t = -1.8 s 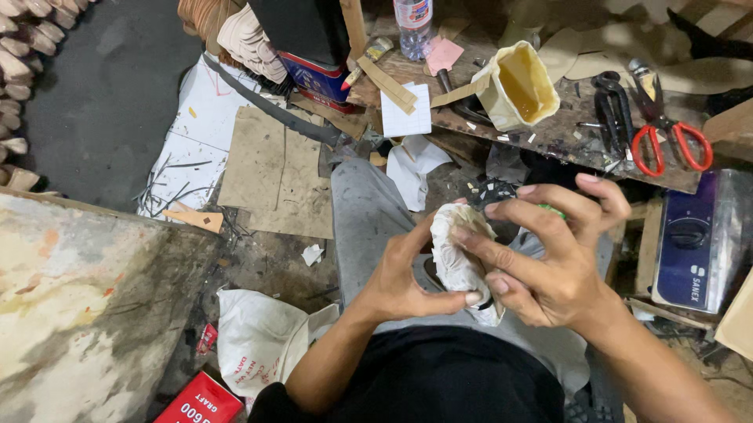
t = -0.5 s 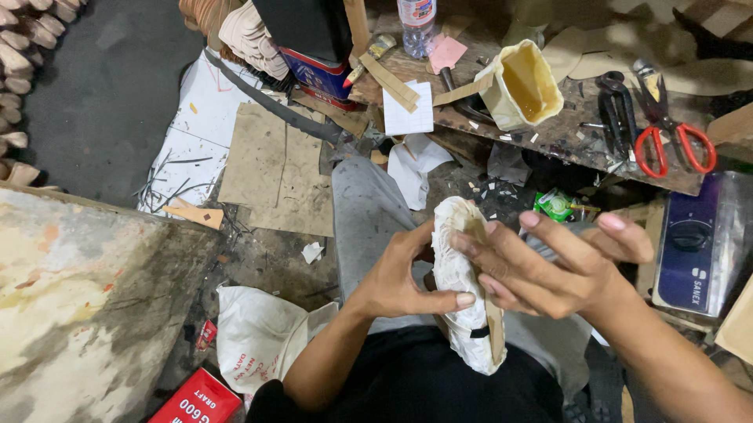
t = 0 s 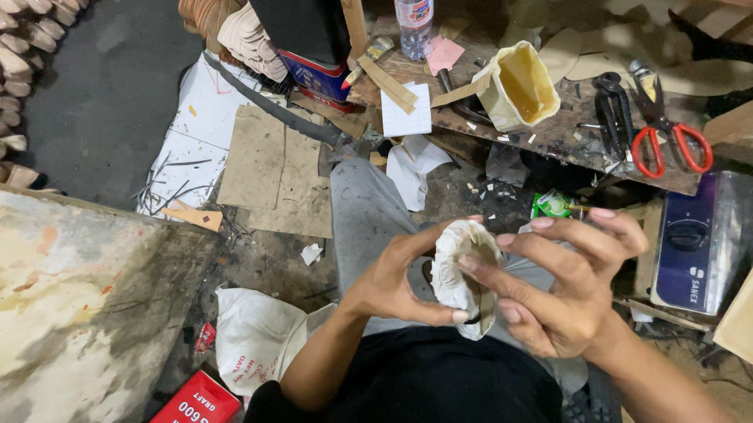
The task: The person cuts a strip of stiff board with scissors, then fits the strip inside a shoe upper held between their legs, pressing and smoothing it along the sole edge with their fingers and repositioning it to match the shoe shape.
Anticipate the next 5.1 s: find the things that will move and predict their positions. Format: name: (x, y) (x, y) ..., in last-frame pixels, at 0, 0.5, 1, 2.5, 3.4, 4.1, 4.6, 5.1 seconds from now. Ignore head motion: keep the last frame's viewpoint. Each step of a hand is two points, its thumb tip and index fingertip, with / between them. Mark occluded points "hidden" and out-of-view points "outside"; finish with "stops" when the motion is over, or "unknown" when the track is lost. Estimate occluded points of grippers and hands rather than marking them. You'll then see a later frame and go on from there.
white lace shoe upper on a last: (466, 277) (459, 278) (457, 306) (425, 245) (439, 270) (435, 280) stops
left hand: (461, 317)/(475, 219) (438, 313)/(460, 224) (426, 335)/(465, 245) (412, 249)/(408, 196) (429, 285)/(425, 218) (419, 286)/(424, 223) (419, 283)/(424, 221) (415, 279)/(422, 217)
right hand: (500, 296)/(477, 257) (521, 296)/(492, 255) (563, 363)/(530, 294) (537, 157)/(514, 137) (533, 239)/(478, 182) (518, 231)/(474, 184) (502, 259)/(468, 208) (492, 272)/(459, 221)

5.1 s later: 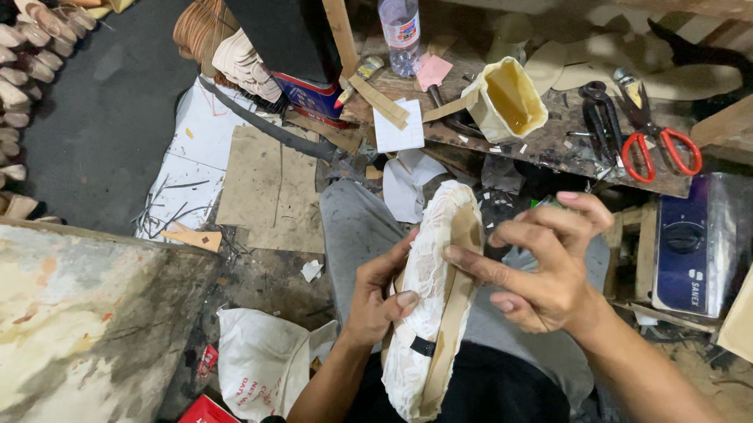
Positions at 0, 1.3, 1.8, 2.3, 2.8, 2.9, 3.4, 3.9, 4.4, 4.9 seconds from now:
white lace shoe upper on a last: (433, 301) (433, 302) (395, 283) (395, 280) (435, 279) (430, 279) (432, 285) stops
left hand: (415, 298)/(419, 235) (415, 282)/(423, 229) (353, 262)/(394, 240) (364, 256)/(381, 225) (416, 271)/(420, 221) (414, 271)/(418, 220) (412, 269)/(420, 224) (412, 273)/(421, 227) (405, 266)/(419, 224) (402, 266)/(417, 226)
right hand: (491, 293)/(456, 241) (474, 303)/(451, 259) (538, 89)/(533, 92) (521, 120)/(518, 140) (508, 282)/(453, 215) (510, 291)/(453, 225) (493, 292)/(458, 230) (487, 276)/(456, 220) (480, 290)/(452, 242) (472, 303)/(447, 260)

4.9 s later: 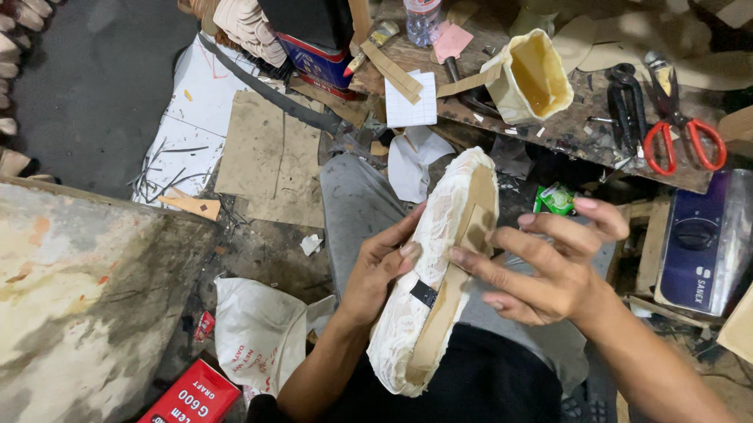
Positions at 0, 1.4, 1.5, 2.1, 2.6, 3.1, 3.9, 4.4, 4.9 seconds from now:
white lace shoe upper on a last: (435, 271) (436, 263) (434, 261) (434, 265) (436, 274) (435, 279) (436, 283) (387, 259) (394, 267)
left hand: (410, 248)/(427, 207) (415, 245)/(423, 204) (413, 244)/(422, 202) (414, 247)/(423, 205) (412, 255)/(429, 212) (415, 266)/(431, 218) (416, 275)/(431, 222) (350, 240)/(396, 224) (353, 256)/(389, 224)
right hand: (484, 293)/(460, 246) (469, 336)/(445, 292) (465, 341)/(444, 298) (463, 316)/(443, 277) (472, 296)/(454, 262) (483, 280)/(461, 246) (502, 247)/(484, 215) (562, 73)/(549, 75) (523, 119)/(515, 131)

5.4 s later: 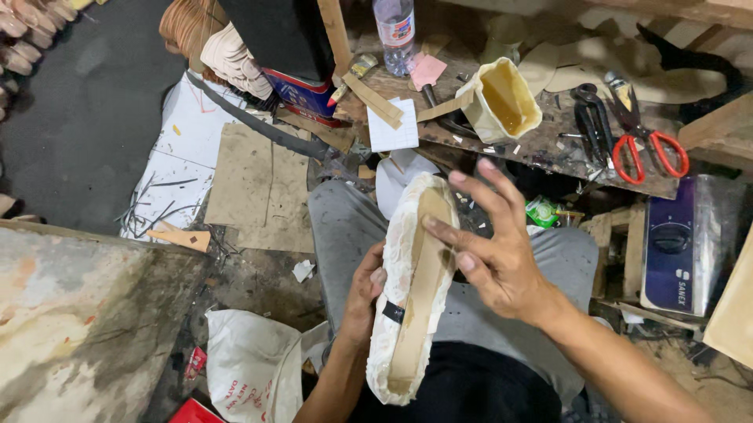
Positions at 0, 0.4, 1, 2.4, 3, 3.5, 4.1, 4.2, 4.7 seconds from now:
white lace shoe upper on a last: (414, 289) (414, 284) (384, 272) (413, 263) (408, 273) (408, 280) (389, 270) (384, 270) (337, 242)
left hand: (379, 274)/(402, 244) (375, 272)/(402, 240) (347, 261)/(379, 231) (377, 248)/(399, 225) (374, 259)/(398, 232) (371, 271)/(399, 237) (351, 264)/(385, 235) (341, 269)/(376, 236) (340, 260)/(321, 233)
right hand: (461, 247)/(430, 222) (443, 261)/(424, 235) (508, 116)/(489, 122) (463, 271)/(425, 229) (452, 240)/(431, 218) (450, 237)/(430, 218) (486, 217)/(452, 207) (541, 176)/(499, 165) (528, 100)/(517, 107)

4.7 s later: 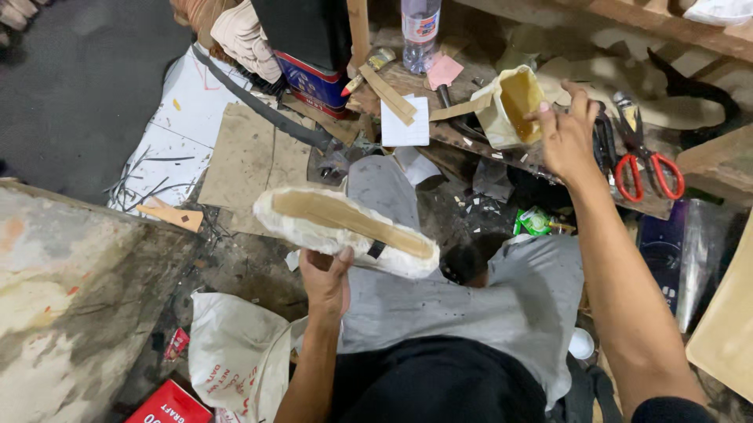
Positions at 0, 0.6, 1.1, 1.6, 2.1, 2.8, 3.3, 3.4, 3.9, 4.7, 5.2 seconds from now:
white lace shoe upper on a last: (346, 230) (363, 248) (384, 251) (392, 250) (387, 248) (373, 243) (433, 230) (457, 230) (492, 232) (663, 239) (667, 273)
left hand: (349, 249)/(330, 220) (387, 270)/(339, 229) (409, 270)/(358, 234) (415, 269)/(369, 230) (411, 269)/(367, 226) (395, 261)/(360, 227) (403, 236)/(413, 194) (417, 214)/(445, 191) (446, 200)/(475, 188) (367, 231)/(351, 199) (371, 202)/(353, 169)
right hand: (545, 109)/(532, 116) (494, 177)/(490, 181) (434, 252)/(406, 224) (421, 271)/(388, 256) (442, 242)/(410, 218) (448, 231)/(415, 217) (482, 298)/(545, 240) (474, 312)/(564, 275) (487, 313)/(585, 289) (657, 307)/(713, 301) (663, 328)/(711, 333)

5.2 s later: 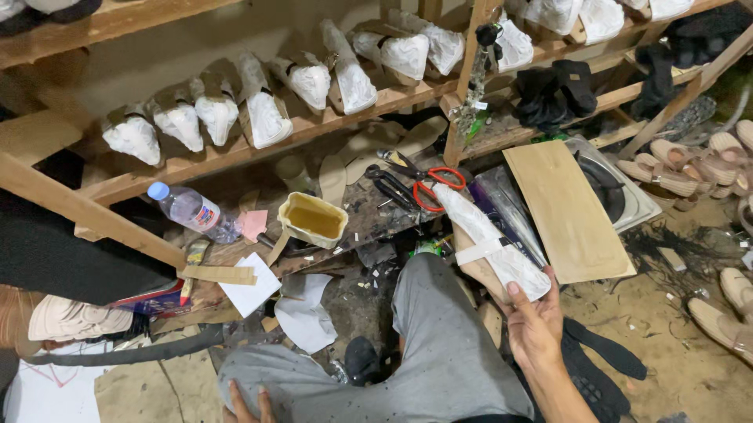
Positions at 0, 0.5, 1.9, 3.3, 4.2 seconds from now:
white lace shoe upper on a last: (489, 244) (448, 214) (334, 164) stops
red-handled scissors: (424, 177) (424, 177) (439, 175) (457, 183) (457, 183)
black pincers: (391, 187) (391, 187) (391, 187) (381, 181) (435, 178)
small metal-headed tool with yellowish handle: (393, 159) (393, 159) (393, 159) hidden (391, 192)
left hand: (263, 374)/(222, 363) (276, 378)/(237, 368) (268, 389)/(231, 379) (271, 387)/(233, 377) (273, 383)/(236, 375)
right hand: (514, 289)/(543, 262) (467, 243)/(490, 222) (400, 181)/(419, 141) (383, 193)/(395, 152) (406, 188)/(392, 156)

